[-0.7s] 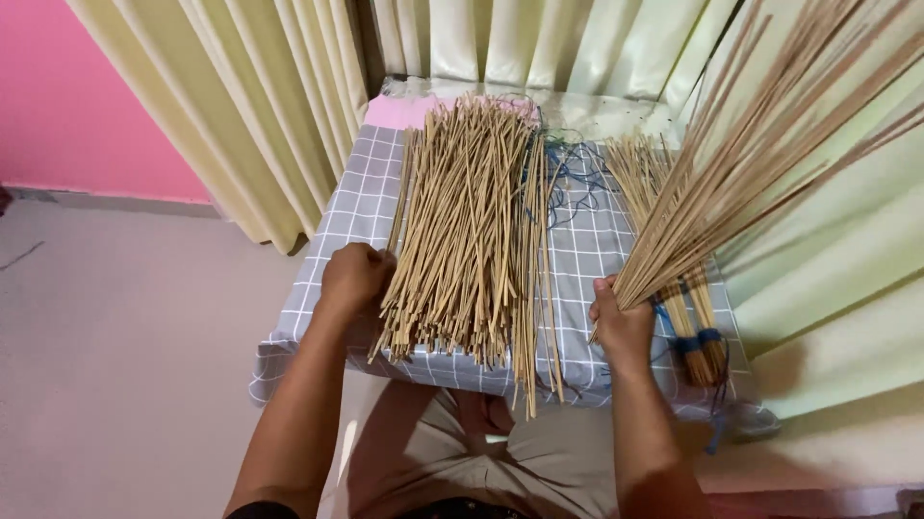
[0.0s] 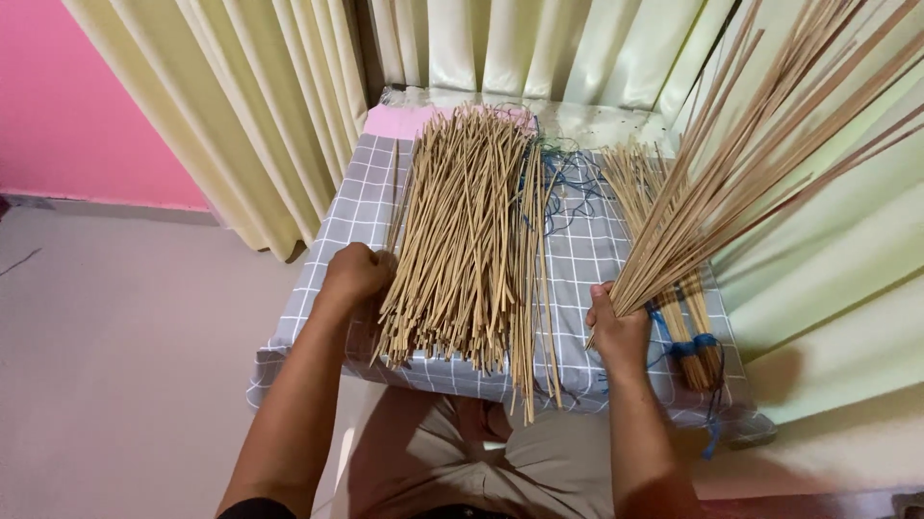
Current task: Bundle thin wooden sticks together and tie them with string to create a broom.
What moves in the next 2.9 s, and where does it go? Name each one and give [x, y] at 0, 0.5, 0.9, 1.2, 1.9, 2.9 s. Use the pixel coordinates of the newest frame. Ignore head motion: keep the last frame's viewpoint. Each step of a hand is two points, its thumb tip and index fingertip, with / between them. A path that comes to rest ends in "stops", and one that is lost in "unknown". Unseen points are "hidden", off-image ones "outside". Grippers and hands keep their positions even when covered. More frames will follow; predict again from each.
bunch of thin wooden sticks: [729, 170] [721, 167] [692, 199] [647, 198] [743, 149] [283, 253]
single thin wooden stick: [394, 199] [354, 182] [473, 150] [542, 147] hidden hidden
left hand: [386, 265]/[374, 273] [362, 253]/[363, 242] [477, 326]/[486, 306] [512, 341]/[525, 316] [480, 361]/[484, 343] [418, 279]/[423, 309]
right hand: [597, 287]/[596, 293] [596, 287]/[595, 292] [539, 323]/[537, 322] [506, 368]/[516, 332] [604, 275]/[609, 284] [474, 349]/[474, 321]

